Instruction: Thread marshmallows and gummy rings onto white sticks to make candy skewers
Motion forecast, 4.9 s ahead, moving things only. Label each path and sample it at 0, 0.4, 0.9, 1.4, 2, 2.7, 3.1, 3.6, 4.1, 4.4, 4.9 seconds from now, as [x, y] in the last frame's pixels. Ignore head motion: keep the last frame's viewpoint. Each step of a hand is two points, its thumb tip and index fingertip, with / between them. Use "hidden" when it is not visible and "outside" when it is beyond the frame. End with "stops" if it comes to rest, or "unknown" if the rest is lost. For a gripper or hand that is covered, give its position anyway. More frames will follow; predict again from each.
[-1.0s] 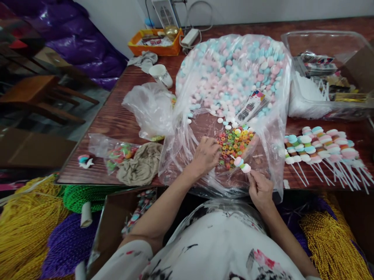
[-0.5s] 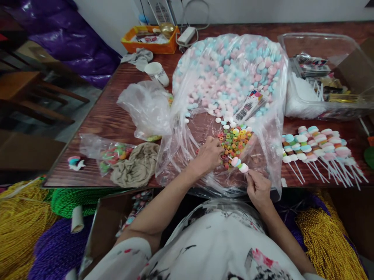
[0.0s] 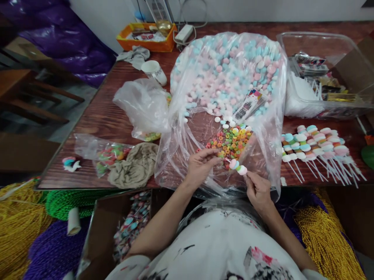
marshmallow candy skewer: [239, 168] [232, 169] [229, 171] [232, 172] [246, 160] [242, 164] [232, 170] [228, 172] [225, 173] [224, 168] [222, 170]
white marshmallow: [226, 126] [226, 126] [226, 126] [226, 126] [224, 121] [223, 140] [212, 156] [208, 159] [212, 160] [213, 157] [213, 163]
gummy ring: [221, 155] [220, 163] [218, 163] [224, 164] hidden hidden hidden hidden hidden hidden hidden
left hand: [222, 159]/[220, 152] [217, 167]/[219, 163] [217, 163]/[217, 160] [226, 163]/[227, 163] [224, 121]/[223, 125] [223, 139]/[224, 130] [213, 157]/[211, 152] [210, 164]/[210, 159] [209, 168]/[215, 165] [211, 168]/[213, 159] [211, 162]/[217, 156]
right hand: [246, 177]/[242, 175] [240, 179]/[234, 177] [236, 180]/[230, 176] [237, 179]/[230, 177] [249, 169]/[244, 167] [247, 173]/[242, 172] [240, 178]/[234, 176] [239, 182]/[232, 178] [236, 182]/[229, 181] [232, 179]/[226, 179] [235, 181]/[230, 181]

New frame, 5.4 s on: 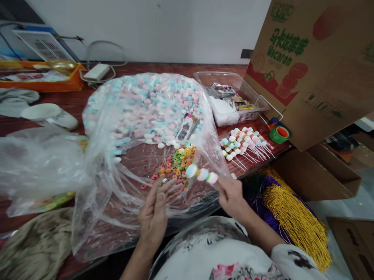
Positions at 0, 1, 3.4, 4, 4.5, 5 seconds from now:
large clear bag of marshmallows: [149, 140] [149, 140] [149, 140] [149, 140] [152, 143] [159, 134]
beige cloth: [36, 247] [36, 247] [52, 238] [35, 249] [18, 268] [18, 268]
right hand: [219, 185]/[213, 184] [247, 168]/[243, 160] [214, 169]/[206, 168] [172, 166]/[171, 167] unknown

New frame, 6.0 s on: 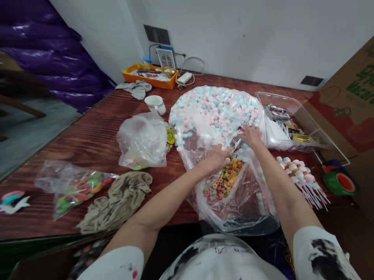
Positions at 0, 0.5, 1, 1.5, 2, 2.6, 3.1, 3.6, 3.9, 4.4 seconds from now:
large clear bag of marshmallows: [221, 138] [220, 138] [219, 138] [220, 135] [220, 137] [224, 135] [223, 135] [219, 130] stops
stack of printed wrappers: [237, 140] [234, 136] [247, 139] [245, 143] [226, 152] [229, 151] [229, 151] [229, 151] [229, 151] [223, 150]
left hand: [230, 161]/[231, 151] [211, 152]/[213, 155] [209, 146]/[209, 144] [228, 164]/[232, 160] [226, 190]/[231, 186] [214, 178]/[218, 173] [209, 205]/[214, 204] [202, 154]/[204, 151] [226, 172]/[232, 166] [230, 176]/[232, 169]
right hand: [239, 134]/[244, 126] [236, 134]/[241, 126] [256, 139]/[258, 139] [250, 146]/[250, 145] [236, 154]/[237, 142] [263, 198]/[258, 188] [267, 227]/[258, 218] [249, 157]/[247, 156] [244, 162]/[243, 161] [233, 153]/[231, 147]

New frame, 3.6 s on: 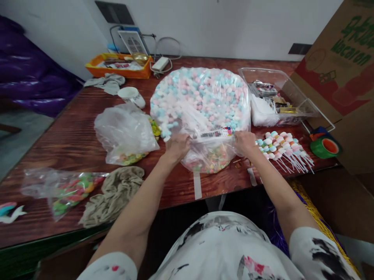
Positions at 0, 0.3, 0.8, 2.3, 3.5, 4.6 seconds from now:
stack of printed wrappers: [214, 134] [214, 134] [208, 134] [214, 134] [211, 129] [203, 124]
left hand: [188, 141]/[190, 138] [213, 155]/[219, 148] [219, 158]/[221, 152] [209, 142]/[214, 129] [208, 136]/[209, 131] [201, 134]/[203, 128]
right hand: [235, 137]/[234, 137] [232, 142]/[231, 142] [219, 136]/[217, 130] [218, 133]/[214, 129] [234, 127]/[232, 123] [211, 129]/[213, 128]

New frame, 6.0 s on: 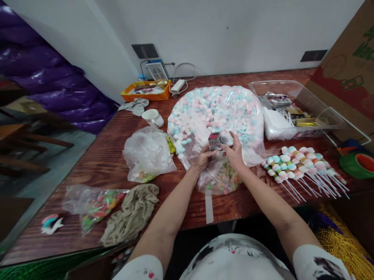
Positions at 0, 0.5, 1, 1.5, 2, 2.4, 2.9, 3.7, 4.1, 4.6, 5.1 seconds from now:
stack of printed wrappers: [217, 142] [221, 148] [231, 150] [225, 149] stops
thin stack of printed wrappers: [226, 139] [244, 140] [281, 176] [254, 224] [241, 221] [253, 204] [241, 206] [238, 189] [232, 188] [236, 187] [237, 189]
left hand: [217, 152]/[217, 146] [224, 154]/[222, 143] [235, 164]/[233, 145] [239, 225]/[243, 221] [228, 203]/[237, 202] [245, 198]/[235, 172] [244, 199]/[241, 201] [238, 185]/[241, 181] [236, 192]/[241, 192] [233, 189]/[241, 186] [237, 190]/[239, 193]
right hand: [222, 145]/[229, 131] [247, 140]/[259, 122] [294, 179]/[306, 158] [266, 227]/[277, 200] [236, 234]/[246, 208] [244, 200]/[243, 194] [249, 214]/[248, 196] [272, 185]/[266, 181] [289, 199]/[284, 194] [327, 182]/[333, 178] [319, 180]/[316, 172]

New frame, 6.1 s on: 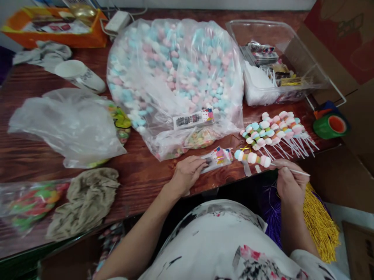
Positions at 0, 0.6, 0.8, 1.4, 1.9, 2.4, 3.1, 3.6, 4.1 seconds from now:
single printed wrapper: [213, 161] [209, 163] [210, 163] [209, 165] [210, 170] [208, 175] [206, 194] [201, 188] [205, 189]
marshmallow candy skewer: [260, 159] [248, 160] [245, 160] [240, 161] [237, 164] [234, 168] [225, 179] [228, 175] [227, 173]
left hand: [205, 165]/[208, 165] [207, 164]/[204, 166] [208, 166]/[208, 168] [207, 165]/[209, 165] [220, 176]/[223, 165] [225, 181]/[226, 171] [226, 200]/[230, 165] [216, 202]/[210, 200] [222, 207]/[212, 198]
right hand: [283, 169]/[279, 165] [271, 160]/[268, 159] [266, 159]/[265, 157] [259, 161]/[257, 159] [258, 163]/[255, 161] [249, 164]/[247, 164] [240, 172]/[238, 176] [251, 171]/[246, 169] [241, 162]/[242, 159]

